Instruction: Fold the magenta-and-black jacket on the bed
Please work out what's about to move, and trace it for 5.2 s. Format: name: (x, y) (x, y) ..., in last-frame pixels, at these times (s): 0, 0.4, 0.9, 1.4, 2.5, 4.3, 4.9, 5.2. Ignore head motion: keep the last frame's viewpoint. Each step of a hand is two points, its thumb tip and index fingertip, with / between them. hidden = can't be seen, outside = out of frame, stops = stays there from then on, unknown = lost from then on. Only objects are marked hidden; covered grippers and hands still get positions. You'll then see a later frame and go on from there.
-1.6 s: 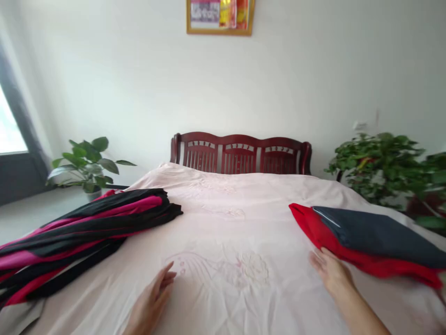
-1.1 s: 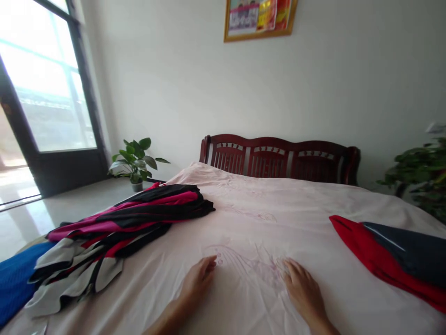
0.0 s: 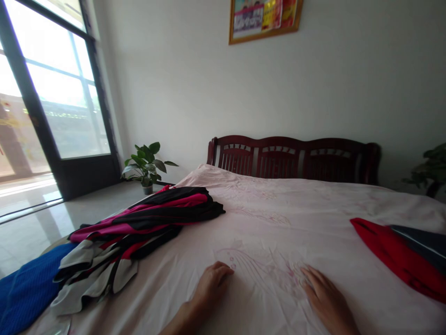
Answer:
magenta-and-black jacket: (150, 215) (150, 215) (145, 216) (170, 225) (207, 275) (318, 315) (303, 291) (269, 262)
left hand: (227, 279)/(236, 275) (190, 234)/(195, 226) (157, 215)/(152, 213) (215, 238)/(218, 236) (212, 267)/(212, 259) (220, 266)/(214, 254) (229, 241)/(230, 237) (216, 203)/(212, 195)
right hand: (306, 281)/(300, 270) (306, 280)/(300, 270) (305, 280)/(300, 269) (306, 279)/(300, 268) (303, 280)/(296, 270) (444, 321)/(424, 300) (330, 235)/(328, 236) (322, 219)/(320, 213)

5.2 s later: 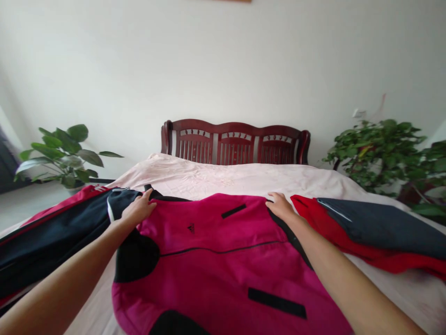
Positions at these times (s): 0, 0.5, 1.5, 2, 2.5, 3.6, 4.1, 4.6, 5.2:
magenta-and-black jacket: (223, 256) (223, 264) (213, 275) (216, 279) (224, 292) (218, 282) (216, 282) (214, 278) (220, 281)
left hand: (158, 203)/(154, 192) (159, 316)/(174, 286) outside (130, 266)/(132, 250) (146, 246)/(143, 245) (161, 205)/(159, 205) (268, 251)/(279, 241) (170, 248)/(184, 236) (155, 237)/(157, 229)
right hand: (270, 202)/(269, 196) (315, 266)/(313, 257) (322, 288)/(318, 274) (333, 300)/(327, 289) (320, 247)/(320, 254) (255, 230)/(246, 226) (243, 226)/(237, 210) (239, 195)/(235, 187) (249, 234)/(246, 224)

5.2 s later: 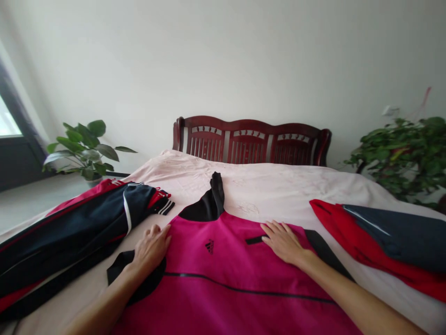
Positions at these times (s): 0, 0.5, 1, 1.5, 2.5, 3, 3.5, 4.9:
magenta-and-black jacket: (233, 284) (232, 287) (232, 283) (230, 280) (237, 282) (228, 275) (230, 285) hidden
left hand: (169, 234)/(171, 225) (150, 242)/(155, 237) (231, 208)/(230, 208) (206, 204)/(201, 204) (182, 267)/(192, 263) (172, 221)/(169, 228) unknown
right hand: (266, 238)/(261, 227) (277, 241)/(273, 231) stops

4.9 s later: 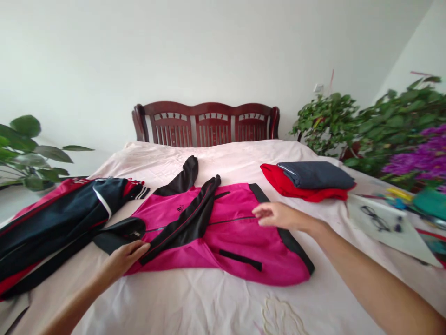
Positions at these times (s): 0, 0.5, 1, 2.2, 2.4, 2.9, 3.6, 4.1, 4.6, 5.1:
magenta-and-black jacket: hidden (208, 233) (205, 227) stops
right hand: (260, 219)/(252, 208) (316, 281)/(283, 251) (269, 214)/(269, 214) (250, 231)/(243, 218) (247, 214)/(243, 205) (204, 200)/(189, 196) (209, 197)/(197, 196) (222, 191)/(216, 189) (277, 211)/(275, 215) (280, 219)/(275, 214)

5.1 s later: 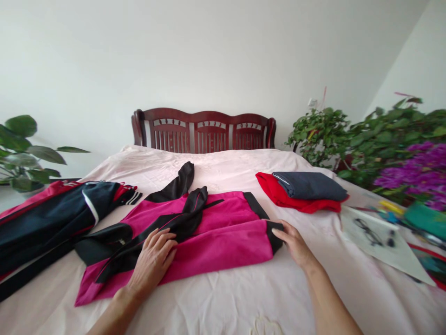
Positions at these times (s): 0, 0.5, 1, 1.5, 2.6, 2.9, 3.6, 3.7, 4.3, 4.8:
left hand: (175, 248)/(178, 246) (177, 242)/(174, 245) (172, 243)/(167, 241) (204, 261)/(211, 244) (209, 287)/(219, 258) (203, 297)/(214, 265) (162, 265)/(169, 248) (164, 267)/(171, 249) (158, 253)/(159, 246) (124, 257)/(132, 251)
right hand: (272, 230)/(267, 225) (268, 226)/(268, 228) (263, 228)/(267, 231) (238, 236)/(235, 222) (222, 254)/(220, 234) (225, 254)/(223, 235) (194, 213)/(186, 206) (191, 208)/(183, 206) (210, 223)/(200, 225) (260, 253)/(246, 254)

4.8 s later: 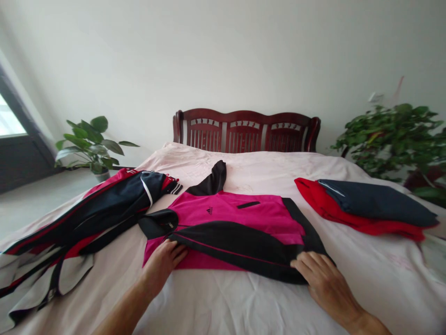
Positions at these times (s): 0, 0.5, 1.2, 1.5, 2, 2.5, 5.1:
left hand: (176, 239)/(181, 236) (165, 254)/(163, 251) (195, 239)/(200, 242) (223, 246)/(226, 228) (220, 247)/(221, 229) (207, 251)/(206, 230) (197, 199)/(190, 202)
right hand: (310, 267)/(292, 264) (329, 270)/(303, 257) (297, 242)/(285, 229) (281, 254)/(276, 235) (292, 241)/(287, 225) (297, 251)/(293, 233) (258, 210)/(249, 207)

